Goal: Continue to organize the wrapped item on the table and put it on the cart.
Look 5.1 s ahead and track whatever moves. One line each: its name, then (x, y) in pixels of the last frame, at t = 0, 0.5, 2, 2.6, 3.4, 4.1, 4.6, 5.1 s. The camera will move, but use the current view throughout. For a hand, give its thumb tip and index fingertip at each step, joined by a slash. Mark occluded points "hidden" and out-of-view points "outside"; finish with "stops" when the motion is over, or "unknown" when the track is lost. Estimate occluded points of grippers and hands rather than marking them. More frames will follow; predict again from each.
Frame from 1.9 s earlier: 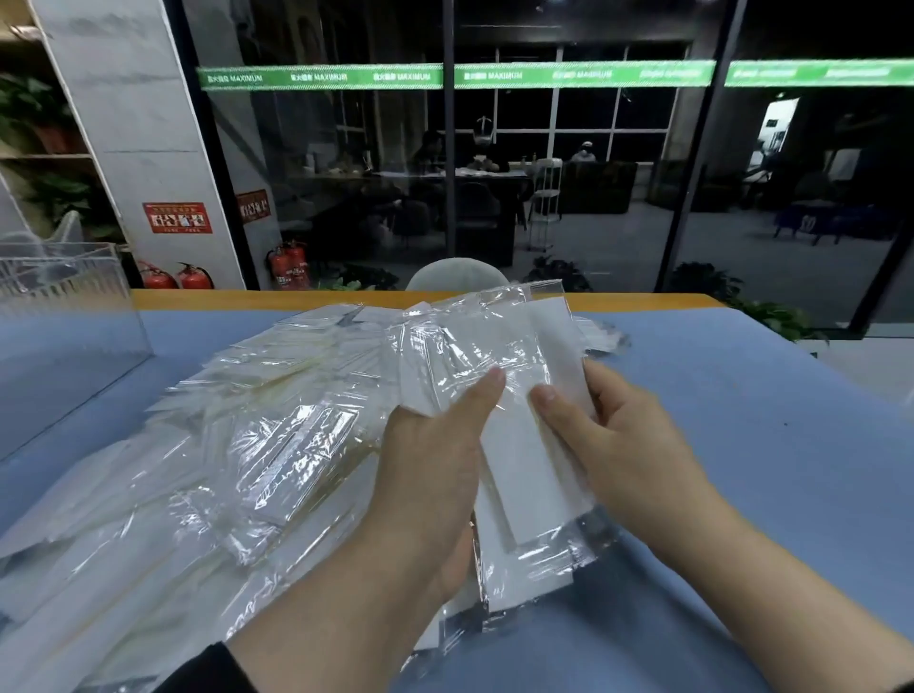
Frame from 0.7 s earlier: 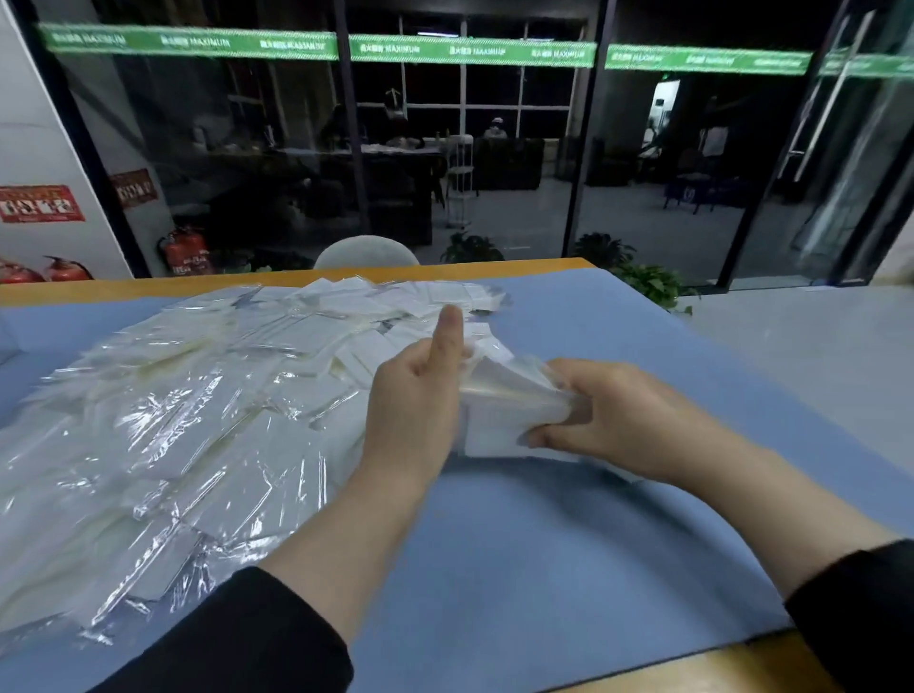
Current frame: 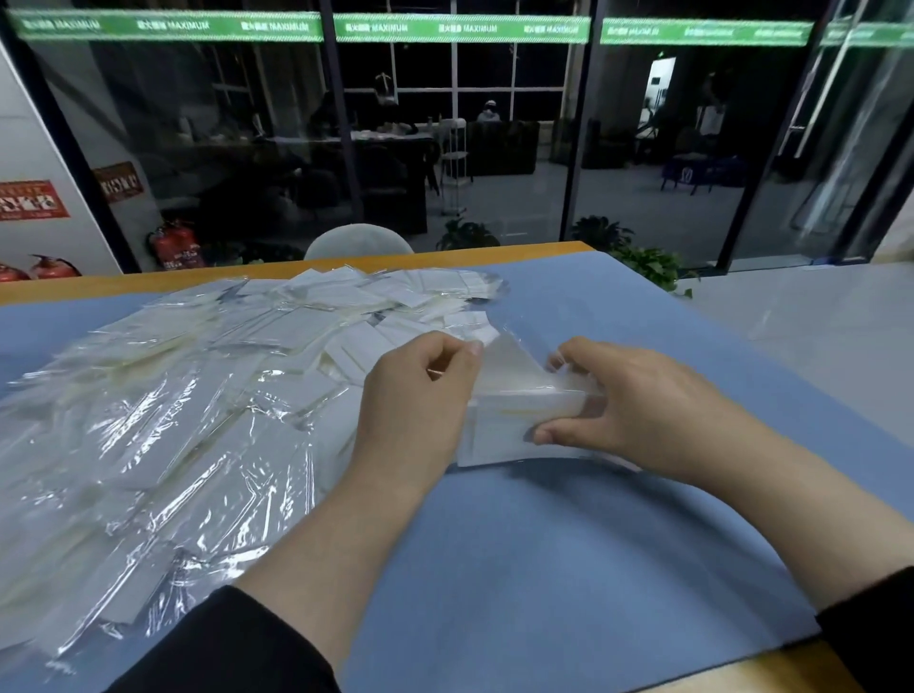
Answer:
stack of plastic-wrapped white packets: (514, 417) (531, 428) (542, 439) (555, 412) (534, 357) (208, 314) (229, 334) (259, 340)
plastic-wrapped white packet: hidden hidden hidden hidden hidden (370, 344) (382, 322) (274, 319)
left hand: (472, 338)/(470, 380) (493, 329)/(498, 394) (501, 356)/(513, 371) (543, 430)/(532, 404) (526, 383)/(502, 382) (245, 317)/(247, 306) (255, 335)/(266, 319) (230, 284)/(294, 301)
right hand: (530, 437)/(546, 373) (558, 442)/(563, 358) (561, 448)/(575, 349) (584, 411)/(590, 339) (565, 339)/(565, 287) (371, 337)/(399, 316) (403, 311)/(387, 283) (294, 319)/(295, 291)

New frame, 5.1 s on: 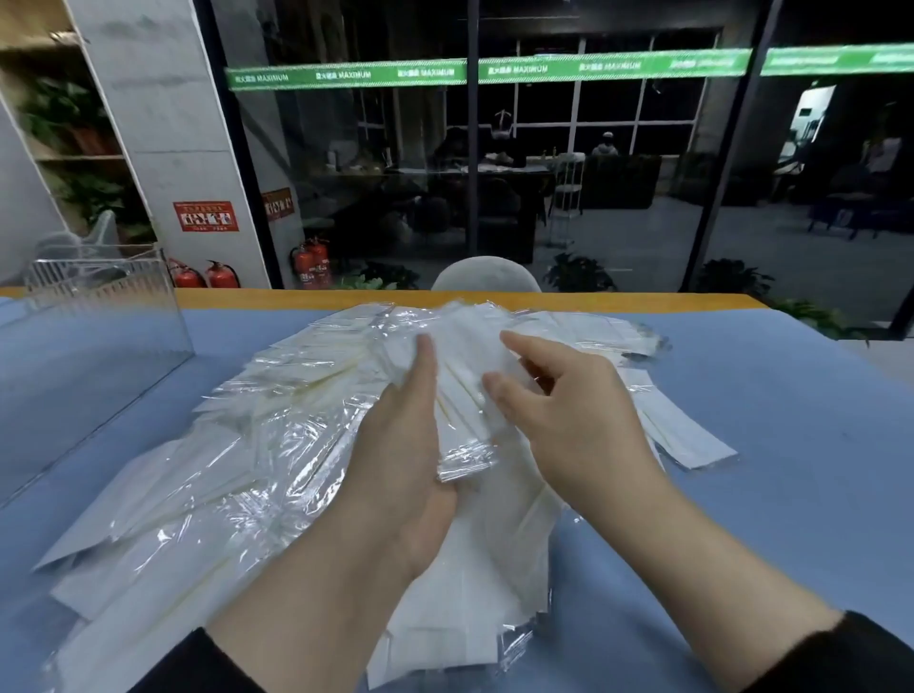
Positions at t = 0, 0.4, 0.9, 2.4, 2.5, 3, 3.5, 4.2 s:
stack of plastic-wrapped white packets: (450, 393) (436, 389) (453, 396) (396, 374) (372, 364) (485, 403) (531, 382) (854, 628)
plastic-wrapped white packet: hidden (599, 416) (582, 422) (486, 395) (521, 381) (535, 409) hidden hidden
left hand: (439, 336)/(486, 355) (462, 368)/(453, 358) (486, 376)/(480, 359) (414, 348)/(407, 350) (389, 333)/(378, 343) (515, 342)/(533, 372) (531, 357)/(567, 357) (756, 495)/(776, 514)
right hand: (487, 375)/(487, 344) (599, 397)/(628, 362) (568, 418)/(614, 371) (506, 381)/(508, 354) (551, 348)/(547, 341) (515, 359)/(542, 369) (550, 420)/(563, 323) (889, 667)/(879, 539)

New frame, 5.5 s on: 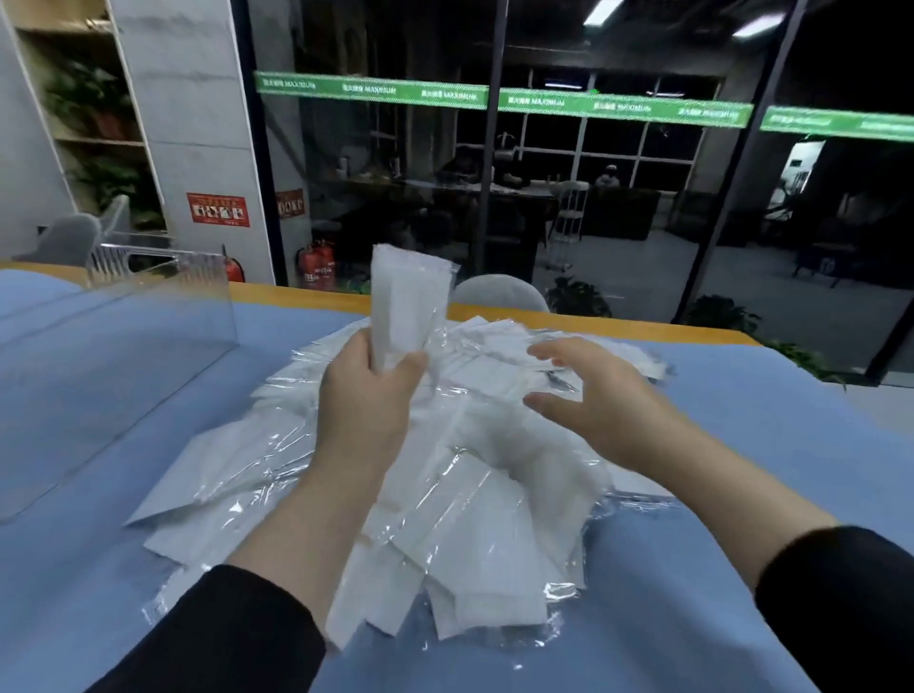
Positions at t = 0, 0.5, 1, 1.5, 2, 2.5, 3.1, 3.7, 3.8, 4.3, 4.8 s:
stack of plastic-wrapped white packets: (407, 314) (383, 306) (392, 311) (397, 313) (391, 311) (444, 330) (418, 329) (317, 289) (319, 294) (372, 308) (667, 397)
plastic-wrapped white packet: hidden hidden hidden (474, 378) (516, 330) (488, 353) (462, 330) hidden hidden hidden hidden
small bunch of plastic-wrapped white packets: hidden hidden hidden hidden hidden hidden hidden (396, 469) (394, 471) (577, 311) (680, 391)
left hand: (422, 342)/(412, 345) (391, 341)/(380, 351) (399, 344)/(390, 353) (404, 345)/(395, 352) (405, 342)/(395, 343) (453, 365)/(449, 344) (441, 340)/(439, 331) (356, 312)/(325, 319) (357, 315)/(327, 322) (403, 336)/(386, 321) (722, 416)/(686, 399)
right hand: (526, 394)/(526, 349) (421, 387)/(469, 375) (464, 367)/(471, 347) (476, 388)/(485, 351) (530, 322)/(515, 311) (475, 330)/(490, 330) (437, 309)/(459, 340) (419, 487)/(368, 449) (412, 467)/(378, 455) (603, 340)/(593, 355) (732, 411)/(704, 421)

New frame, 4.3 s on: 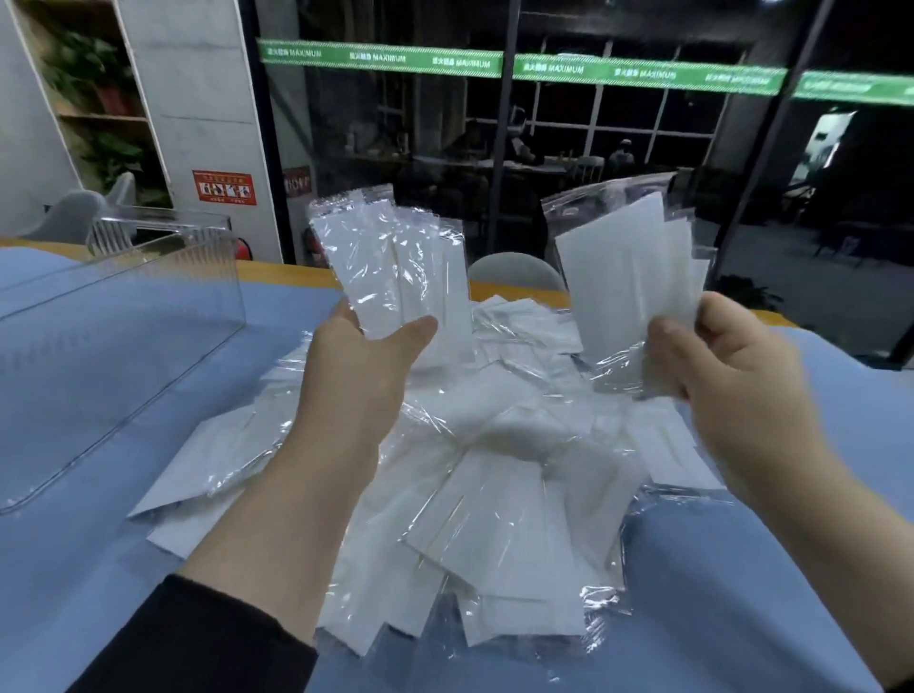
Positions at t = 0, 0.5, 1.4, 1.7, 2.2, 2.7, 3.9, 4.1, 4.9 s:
stack of plastic-wrapped white packets: (397, 283) (737, 383) outside outside outside outside hidden hidden hidden
small bunch of plastic-wrapped white packets: (628, 286) (752, 377) hidden hidden hidden hidden hidden hidden hidden
left hand: (432, 314)/(413, 297) (810, 407)/(758, 387) outside outside (871, 506)/(903, 496) (913, 507)/outside unknown
right hand: (658, 319)/(646, 336) (812, 401)/(779, 412) outside outside outside outside unknown

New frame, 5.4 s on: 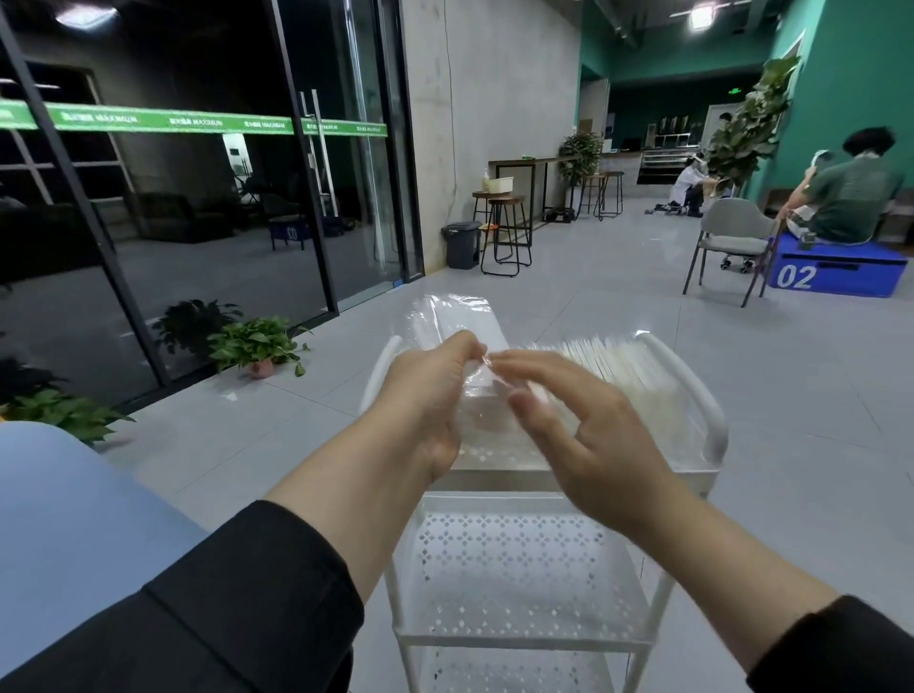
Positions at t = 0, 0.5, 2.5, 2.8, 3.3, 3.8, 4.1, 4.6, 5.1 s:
stack of plastic-wrapped white packets: (460, 357) (426, 311) hidden hidden hidden hidden hidden hidden hidden
left hand: (495, 343)/(493, 359) (443, 313)/(426, 314) unknown
right hand: (513, 385)/(494, 362) (518, 376)/(495, 388) (555, 350)/(559, 372) (562, 332)/(558, 355) (669, 299)/(652, 312) (661, 360)/(644, 378) (659, 361)/(646, 388) (626, 342)/(646, 299) (555, 391)/(551, 357)

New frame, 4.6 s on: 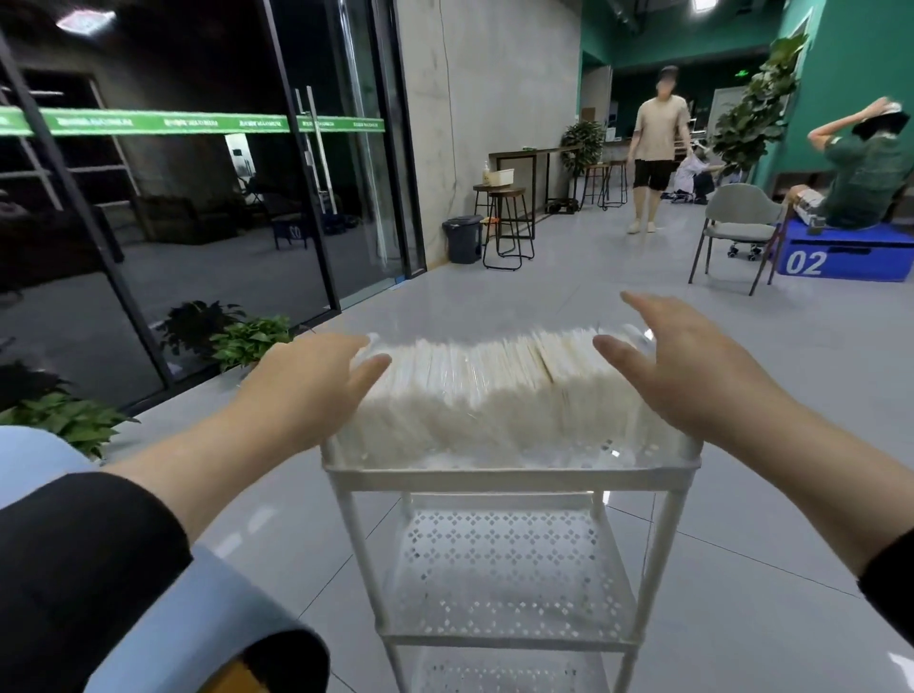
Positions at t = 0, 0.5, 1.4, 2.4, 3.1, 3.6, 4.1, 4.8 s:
left hand: (389, 351)/(365, 381) (396, 444)/(395, 349) (434, 314)/(409, 301) (485, 337)/(480, 320) (494, 417)/(490, 331) (424, 338)/(406, 311) outside unknown
right hand: (599, 335)/(623, 289) (524, 388)/(527, 352) (458, 442)/(451, 361) (495, 339)/(507, 310) (553, 428)/(531, 334) (496, 349)/(490, 307) outside unknown

